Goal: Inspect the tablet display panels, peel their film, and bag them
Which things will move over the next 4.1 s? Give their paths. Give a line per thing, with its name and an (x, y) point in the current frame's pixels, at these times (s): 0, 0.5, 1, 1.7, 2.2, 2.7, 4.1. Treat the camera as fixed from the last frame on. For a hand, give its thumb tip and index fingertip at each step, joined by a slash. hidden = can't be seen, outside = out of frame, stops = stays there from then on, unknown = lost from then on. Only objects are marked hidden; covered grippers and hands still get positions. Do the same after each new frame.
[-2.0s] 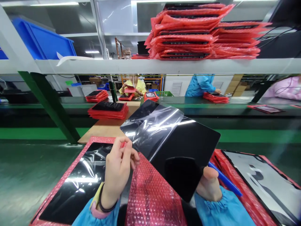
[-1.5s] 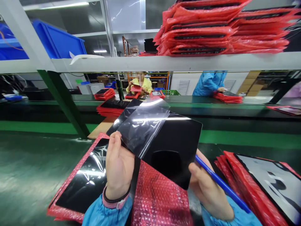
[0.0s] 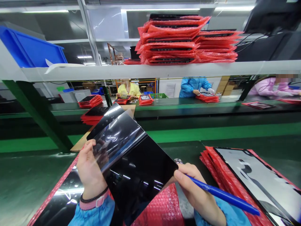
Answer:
black tablet display panel: (132, 162) (137, 171) (139, 172) (137, 175) (138, 173) (159, 177) (168, 174)
blue pen: (221, 194) (214, 185) (198, 200) (180, 194) (197, 194) (225, 191) (202, 156)
left hand: (93, 144)/(94, 144) (100, 147)/(98, 150) (100, 151)/(108, 159) (99, 163)/(108, 170) (111, 172)/(114, 176) (130, 178)/(126, 171) (153, 186)/(139, 153)
right hand: (173, 170)/(166, 177) (171, 171)/(164, 174) (159, 189)/(151, 163) (158, 191)/(173, 179) (176, 177)/(177, 187) (196, 170)/(212, 181) (181, 144)/(189, 136)

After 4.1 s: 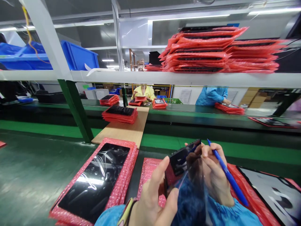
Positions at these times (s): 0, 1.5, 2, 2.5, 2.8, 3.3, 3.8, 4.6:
black tablet display panel: (187, 183) (182, 190) (184, 186) (183, 187) (183, 187) (180, 194) (161, 207) (160, 209)
blue pen: (228, 173) (225, 168) (229, 168) (230, 168) (229, 168) (217, 168) (205, 175) (187, 210)
pink bubble wrap bag: (149, 176) (149, 176) (149, 176) (149, 176) (149, 176) (149, 176) (149, 176) (168, 217)
right hand: (202, 155)/(211, 148) (198, 154)/(201, 147) (196, 154)/(202, 147) (198, 154)/(204, 147) (197, 153)/(203, 147) (192, 156)/(199, 149) (193, 164)/(190, 163) (172, 196)/(171, 187)

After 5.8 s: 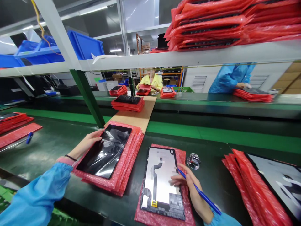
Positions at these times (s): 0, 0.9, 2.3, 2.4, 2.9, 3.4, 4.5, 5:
black tablet display panel: (106, 149) (110, 142) stops
black tablet display panel: (162, 181) (162, 181) (167, 145) (167, 144) (162, 140) (163, 138) (177, 137) (183, 137)
blue pen: (199, 191) (190, 192) (253, 183) (250, 180) (242, 158) (224, 162) hidden (225, 158)
pink bubble wrap bag: (119, 164) (119, 124) stops
left hand: (104, 138)/(106, 131) (144, 169)/(145, 161) (154, 133)/(148, 118) (154, 133)/(147, 116) (150, 127)/(148, 116) (152, 129)/(148, 118) (160, 140)/(176, 136) (155, 136)/(157, 137)
right hand: (186, 170)/(178, 166) (169, 187)/(178, 197) (207, 151)/(191, 146) (202, 150)/(192, 147) (196, 139)/(187, 140) (186, 141)/(194, 150) unknown

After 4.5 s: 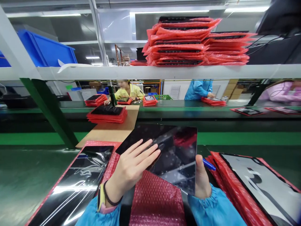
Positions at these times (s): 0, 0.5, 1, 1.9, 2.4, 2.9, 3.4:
black tablet display panel: (164, 154) (169, 153) (162, 151) (140, 147) (139, 163) (139, 172) (143, 170)
blue pen: hidden (211, 172) (207, 178) (197, 193) (219, 208) (208, 207) (199, 207)
left hand: (147, 160)/(163, 153) (141, 157)/(143, 158) (123, 140)/(125, 141) (99, 141)/(101, 141) unknown

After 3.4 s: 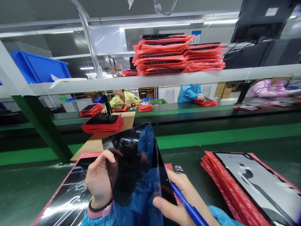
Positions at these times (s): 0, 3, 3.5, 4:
black tablet display panel: (135, 176) hidden (167, 180) (166, 181)
blue pen: (188, 206) hidden (206, 166) (199, 162)

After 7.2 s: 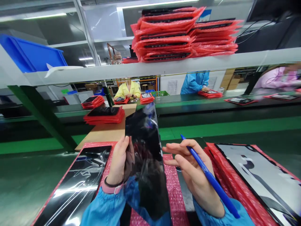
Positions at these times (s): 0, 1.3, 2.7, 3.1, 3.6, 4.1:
black tablet display panel: (146, 163) (130, 152) (132, 153) (135, 154) stops
blue pen: (209, 176) (204, 182) (199, 174) (197, 173) (195, 172) (194, 173)
left hand: (130, 136)/(131, 137) (112, 160)/(113, 174) (120, 163)/(116, 165) (122, 166)/(115, 172) (127, 167)/(115, 174) (122, 168)/(121, 176)
right hand: (175, 156)/(182, 148) (173, 154)/(183, 153) (174, 153)/(183, 150) (174, 150)/(183, 149) (175, 150)/(181, 147) (177, 150)/(181, 148)

